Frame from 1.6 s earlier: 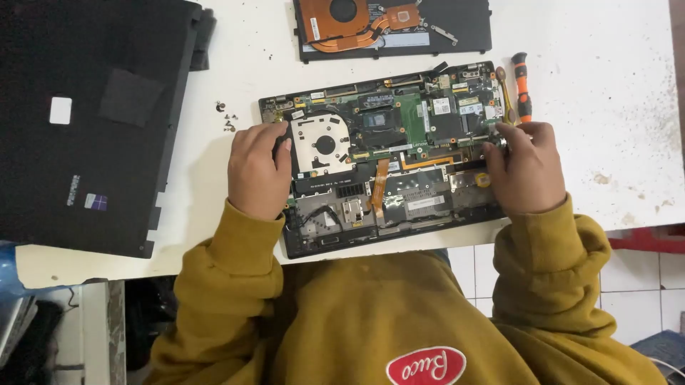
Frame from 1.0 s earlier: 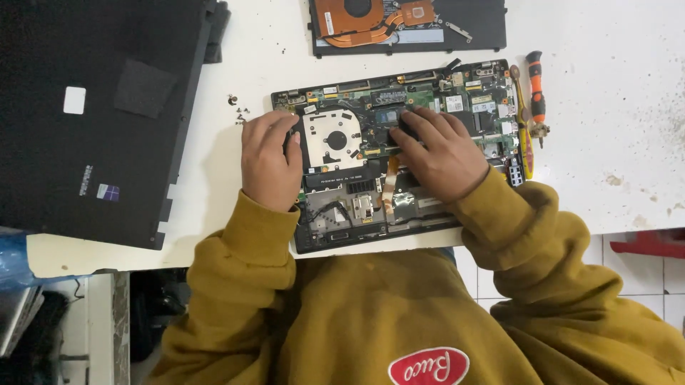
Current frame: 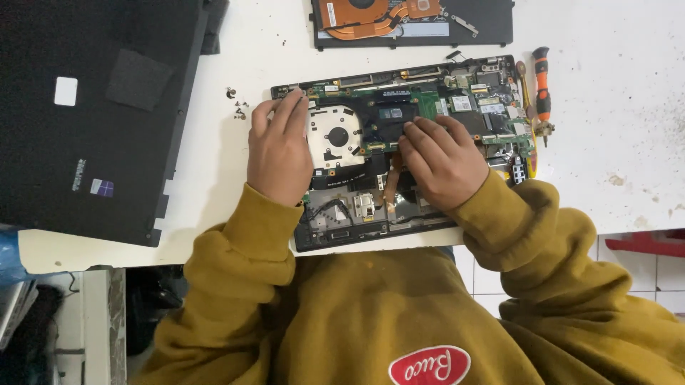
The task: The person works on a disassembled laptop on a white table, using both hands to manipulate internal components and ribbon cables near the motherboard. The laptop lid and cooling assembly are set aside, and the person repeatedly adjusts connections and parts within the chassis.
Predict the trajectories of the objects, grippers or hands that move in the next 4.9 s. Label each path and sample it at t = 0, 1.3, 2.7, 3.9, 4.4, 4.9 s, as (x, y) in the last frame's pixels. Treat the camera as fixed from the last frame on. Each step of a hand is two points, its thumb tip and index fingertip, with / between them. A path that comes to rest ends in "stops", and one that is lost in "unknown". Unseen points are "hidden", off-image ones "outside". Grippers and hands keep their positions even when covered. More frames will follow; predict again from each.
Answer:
green laptop motherboard: (424, 111) (398, 130) (397, 124) (395, 125) (392, 130) (384, 136)
left hand: (296, 127)/(305, 104) (297, 114)/(313, 101) (317, 110)/(318, 98) (307, 100)/(319, 105) (318, 103)/(315, 91) (318, 104)/(310, 95)
right hand: (404, 152)/(399, 139) (331, 77)/(333, 79) (331, 81)/(341, 83) (334, 77)/(341, 82) (344, 86)/(340, 90) (343, 85)/(338, 89)

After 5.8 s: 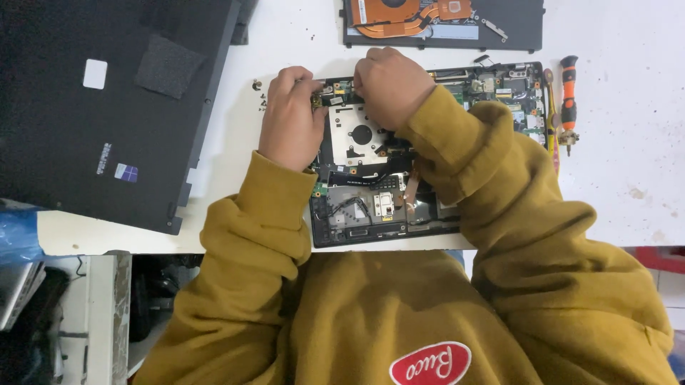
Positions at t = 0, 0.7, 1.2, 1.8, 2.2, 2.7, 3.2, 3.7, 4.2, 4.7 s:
left hand: (321, 105)/(319, 82) (312, 104)/(316, 86) (330, 106)/(343, 96) (332, 107)/(328, 95) (327, 102)/(330, 95) (313, 100)/(325, 88) (285, 93)/(303, 86) (307, 105)/(328, 97) (315, 109)/(331, 104) (330, 111)/(336, 106)
right hand: (376, 90)/(366, 91) (369, 82)/(366, 84) (372, 79)/(372, 86) (371, 102)/(377, 83) (369, 100)/(378, 85) (367, 83)/(366, 86) (342, 100)/(335, 97) (355, 90)/(349, 90) (355, 91)/(354, 91) (355, 88)/(343, 88)

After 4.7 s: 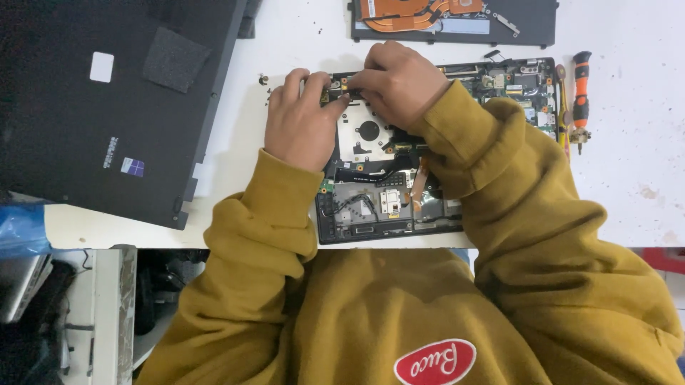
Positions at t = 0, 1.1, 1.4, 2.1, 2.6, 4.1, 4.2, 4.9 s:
green laptop motherboard: (407, 139) (466, 89) stops
left hand: (337, 106)/(344, 101) (335, 112)/(344, 104) (336, 112)/(344, 104) (338, 115)/(342, 109) (331, 117)/(331, 127) (329, 111)/(342, 101) (327, 109)/(343, 97) (331, 114)/(340, 111)
right hand: (363, 83)/(351, 82) (358, 85)/(354, 87) (357, 82)/(356, 85) (357, 79)/(366, 91) (357, 77)/(363, 85) (352, 80)/(355, 80) (349, 77)/(357, 82) (352, 83)/(364, 94)

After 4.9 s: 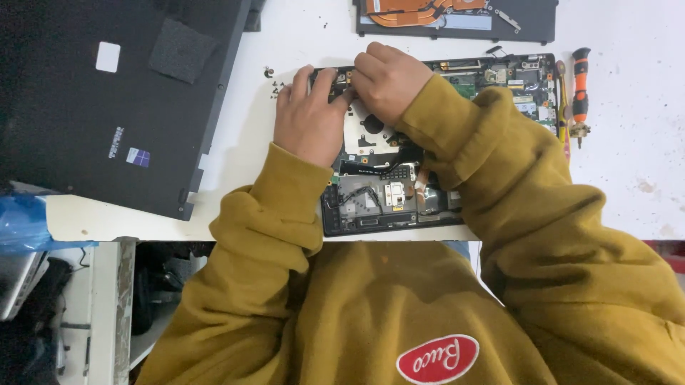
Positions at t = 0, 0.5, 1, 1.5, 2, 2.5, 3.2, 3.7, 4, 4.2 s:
left hand: (336, 107)/(345, 105) (337, 89)/(341, 92) (344, 91)/(340, 88) (340, 86)/(340, 89) (329, 86)/(341, 89) (336, 86)/(342, 87) (335, 83)/(342, 86) (323, 99)/(344, 92) (319, 103)/(338, 93) (321, 104)/(348, 93)
right hand: (358, 77)/(369, 88) (357, 76)/(358, 76) (357, 77)/(361, 74) (358, 72)/(361, 74) (364, 88)/(363, 76) (366, 81)/(361, 78) (364, 77)/(362, 74) (364, 80)/(361, 80) stops

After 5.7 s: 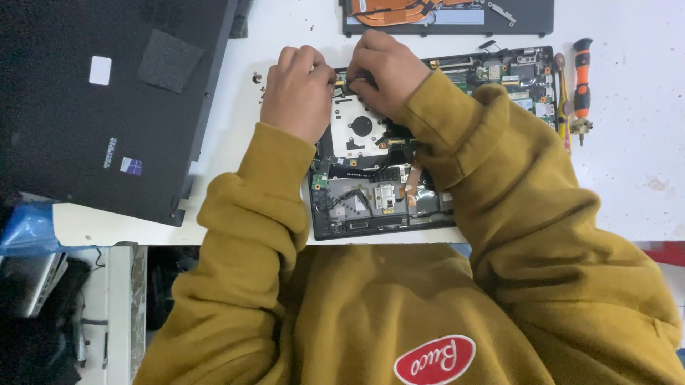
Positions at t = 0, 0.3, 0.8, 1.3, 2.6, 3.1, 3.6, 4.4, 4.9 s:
left hand: (329, 82)/(329, 80) (329, 79)/(330, 77) (320, 107)/(334, 94) (323, 112)/(333, 97) (324, 111)/(335, 97) (328, 107)/(335, 97) (323, 106)/(334, 96) (312, 96)/(324, 99) (315, 91)/(324, 97)
right hand: (355, 81)/(353, 78) (357, 78)/(349, 78) (345, 71)/(348, 71) (343, 70)/(349, 68) (360, 72)/(345, 79) (357, 77)/(346, 88) (367, 74)/(347, 80) (346, 81)/(347, 77) (347, 72)/(346, 76)

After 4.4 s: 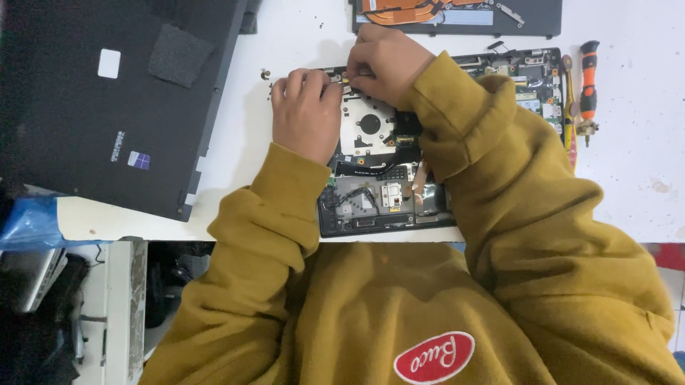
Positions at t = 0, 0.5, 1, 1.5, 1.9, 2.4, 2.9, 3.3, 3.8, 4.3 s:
left hand: (321, 94)/(333, 97) (324, 90)/(333, 95) (325, 87)/(334, 97) (326, 85)/(335, 98) (327, 86)/(338, 98) (329, 87)/(339, 96) (337, 95)/(339, 92) (341, 93)/(335, 83) (334, 86)/(339, 91) (326, 91)/(337, 96)

